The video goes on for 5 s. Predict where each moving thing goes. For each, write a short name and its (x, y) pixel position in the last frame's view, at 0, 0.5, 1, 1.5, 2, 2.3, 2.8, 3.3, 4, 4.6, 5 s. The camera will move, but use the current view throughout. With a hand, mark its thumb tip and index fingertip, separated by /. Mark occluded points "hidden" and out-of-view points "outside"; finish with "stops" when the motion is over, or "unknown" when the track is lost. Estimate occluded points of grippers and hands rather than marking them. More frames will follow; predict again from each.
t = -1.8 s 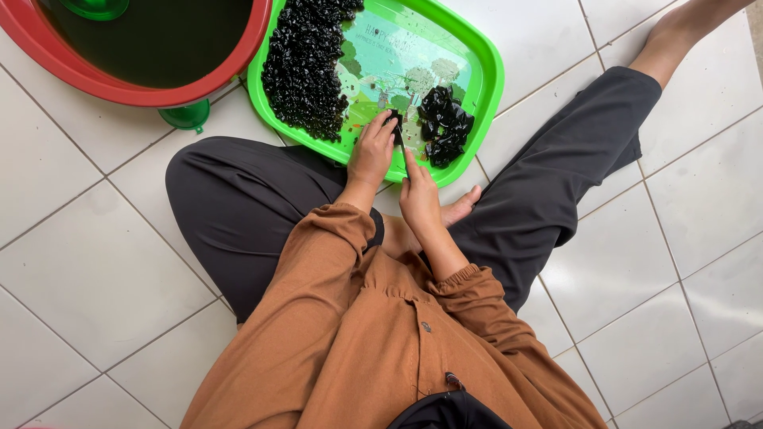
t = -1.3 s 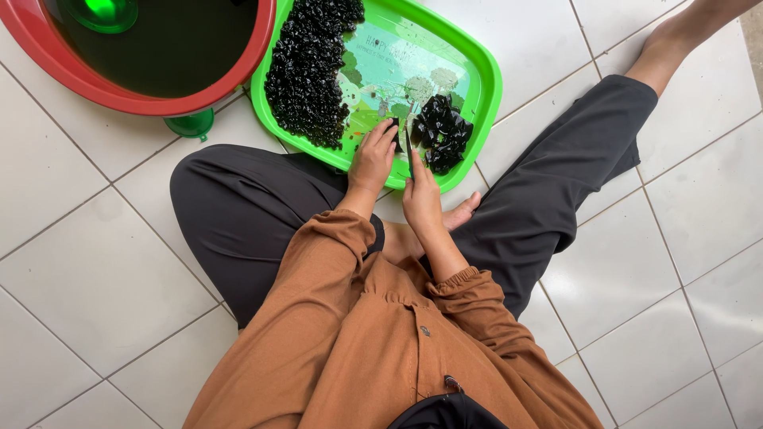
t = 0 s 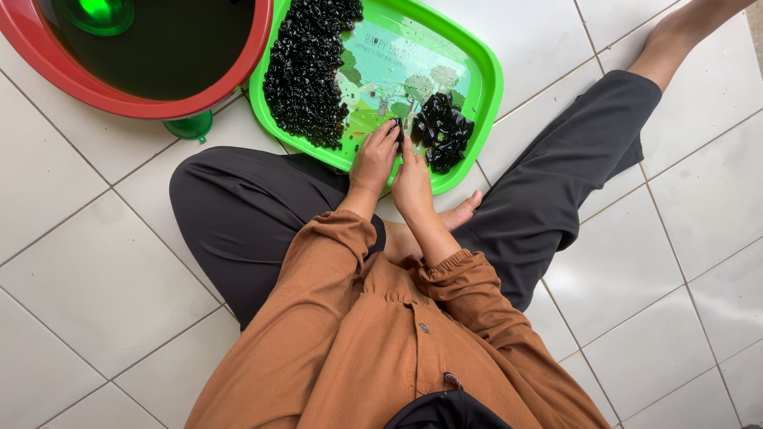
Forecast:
blue-handled knife: (405, 141) (404, 148) (402, 171) (430, 155) (431, 161) (402, 161) (414, 158) (430, 162) (425, 170) (434, 170) (442, 170)
piece of black grass jelly: (398, 133) (399, 133) (400, 137) (398, 135) (394, 133) (391, 132) (400, 132) (401, 145) (398, 157) (408, 168) (407, 157)
left hand: (397, 141)/(399, 126) (397, 142)/(399, 127) (393, 141)/(396, 124) (399, 145)/(397, 129) (398, 147)/(397, 122) (393, 147)/(386, 109) (395, 147)/(394, 117) (395, 155)/(398, 138) (391, 162)/(404, 140) (396, 169)/(401, 157) (400, 158)/(405, 149)
right hand: (402, 166)/(407, 136) (401, 176)/(406, 147) (403, 199)/(406, 172) (425, 181)/(433, 151) (426, 188)/(432, 159) (401, 188)/(402, 157) (411, 183)/(415, 152) (429, 179)/(432, 157) (429, 189)/(428, 172) (439, 192)/(438, 177) (442, 189)/(441, 171)

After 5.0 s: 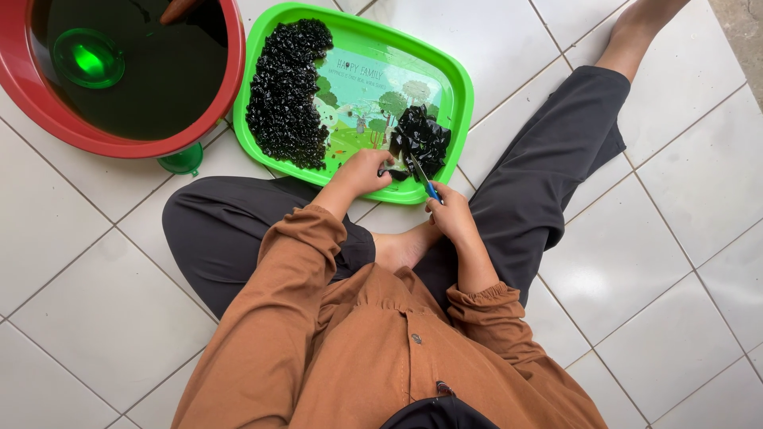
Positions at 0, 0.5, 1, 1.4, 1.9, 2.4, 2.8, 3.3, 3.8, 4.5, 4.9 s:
blue-handled knife: (427, 182) (419, 183) (408, 179) (384, 170) (382, 159) (380, 156) (377, 155) (378, 155) (378, 154) (376, 153) (375, 166)
piece of black grass jelly: (393, 173) (385, 167) (369, 151) stops
left hand: (387, 175)/(391, 166) (387, 176)/(389, 166) (370, 141)/(375, 129) (360, 132)/(378, 125) (365, 127)/(377, 114) (363, 124)/(373, 109) (364, 123)/(373, 110) (368, 125)/(375, 111) (370, 128)/(377, 115) (368, 129)/(379, 118) (360, 127)/(370, 108)
right hand: (429, 200)/(427, 184) (422, 201)/(420, 187) (408, 192)/(405, 174) (384, 189)/(388, 154) (383, 180)/(385, 143) (382, 180)/(383, 141) (379, 177)/(380, 137) (380, 175)/(382, 136) (379, 174)/(382, 133) (376, 174)/(378, 134) (375, 188)/(375, 154)

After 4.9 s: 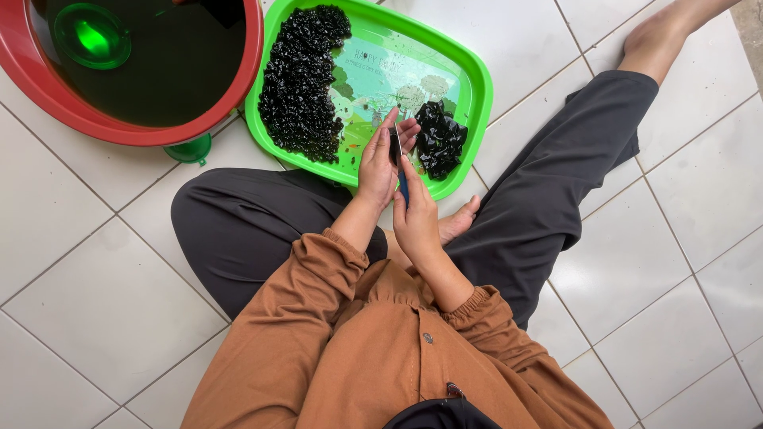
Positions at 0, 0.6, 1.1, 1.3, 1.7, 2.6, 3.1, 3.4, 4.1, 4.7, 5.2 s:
blue-handled knife: (401, 170) (408, 164) (405, 178) (407, 179) (406, 182) (412, 185) (405, 182) (405, 179) (409, 175) (401, 175) (398, 173)
left hand: (385, 128)/(395, 108) (399, 139)/(395, 113) (389, 143)/(379, 116) (390, 148)/(383, 113) (393, 153)/(382, 111) (392, 151)/(387, 143) stops
right hand: (399, 193)/(402, 158) (406, 183)/(405, 146) (410, 196)/(404, 166) (410, 198)/(406, 168) (407, 200)/(406, 168) (411, 203)/(413, 174) (406, 200)/(406, 172) (405, 194)/(405, 166) (411, 192)/(413, 167) (402, 191)/(406, 163) (400, 191)/(401, 163)

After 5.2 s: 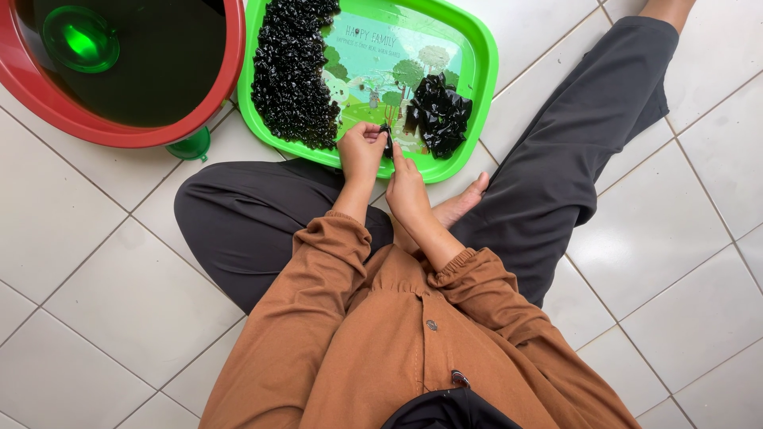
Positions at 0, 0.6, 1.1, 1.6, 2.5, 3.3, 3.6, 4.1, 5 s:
blue-handled knife: (393, 155) (393, 165) (397, 167) (411, 167) (414, 162) (425, 155) (413, 160) (414, 157) (413, 164)
left hand: (384, 135)/(381, 130) (383, 137)/(380, 131) (389, 148)/(381, 134) (395, 150)/(385, 131) (390, 147)/(383, 136) (383, 139)/(377, 132) stops
right hand: (397, 174)/(396, 144) (395, 189)/(394, 159) (400, 194)/(398, 163) (415, 191)/(411, 161) (425, 184)/(411, 161) (434, 184)/(425, 159) (422, 186)/(411, 158) stops

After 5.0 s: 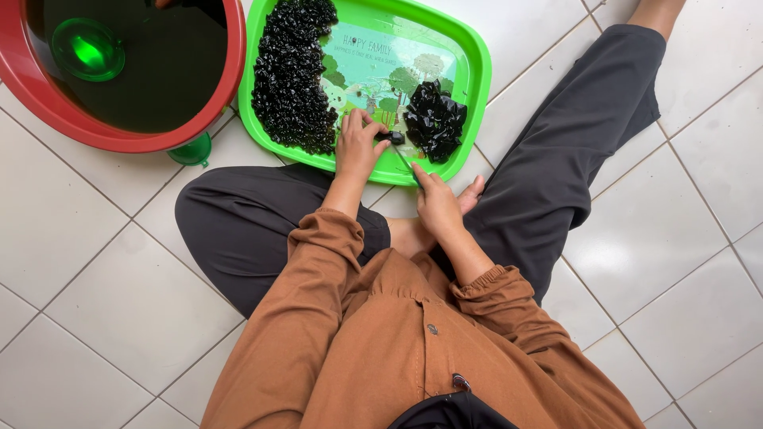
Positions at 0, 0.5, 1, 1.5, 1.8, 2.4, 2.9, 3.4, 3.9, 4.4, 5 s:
blue-handled knife: (411, 169) (423, 164) (419, 169) (425, 166) (428, 167) (419, 169) (416, 162) (411, 165) (414, 163) (409, 163) (415, 163)
left hand: (385, 141)/(382, 136) (382, 146)/(388, 129) (383, 141)/(384, 131) (382, 148)/(395, 124) (393, 157)/(392, 143) (389, 137)/(390, 128) (387, 140)/(380, 125) (387, 140)/(381, 123) (379, 140)/(379, 128) (377, 142)/(382, 134) (383, 132)/(372, 119)
right hand: (419, 190)/(412, 165) (430, 185)/(425, 161) (427, 186)/(421, 166) (433, 183)/(428, 164) (436, 184)/(434, 168) (427, 185)/(423, 166) (422, 175)/(417, 153) (417, 177)/(412, 156) (420, 174)/(415, 154) (415, 169)/(410, 155) (420, 170)/(416, 156)

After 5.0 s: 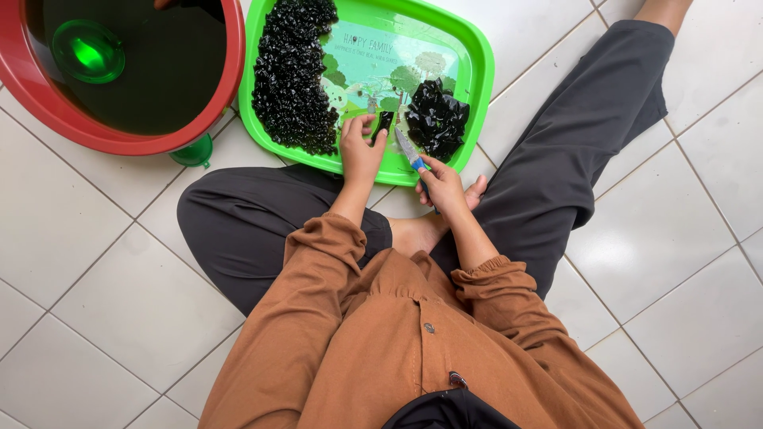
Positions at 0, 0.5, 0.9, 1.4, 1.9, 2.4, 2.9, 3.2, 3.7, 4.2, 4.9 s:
blue-handled knife: (416, 162) (431, 156) (437, 143) (428, 124) (436, 126) (426, 132) (408, 170) (394, 193) (406, 187) (398, 200) (407, 205)
piece of black grass jelly: (383, 125) (379, 129) (376, 133) (400, 124) (389, 134) (380, 143) (357, 147) (357, 150) (363, 155) (369, 146) (383, 159)
left hand: (383, 132)/(372, 119) (384, 133)/(382, 127) (381, 132)/(381, 119) (390, 116)/(398, 108) (387, 142)/(385, 119) (369, 131)/(375, 124) (308, 113)/(356, 131) (304, 114)/(355, 137) (312, 118)/(361, 125) (335, 102)/(374, 130) (346, 109)/(386, 135)
right hand: (421, 170)/(417, 155) (436, 165)/(433, 149) (421, 163)/(427, 149) (403, 142)/(405, 132) (409, 147)/(410, 138) (402, 160)/(398, 149) (396, 189)/(384, 188) (404, 209)/(382, 223) (422, 198)/(388, 201) (411, 216)/(384, 211) (416, 218)/(394, 221)

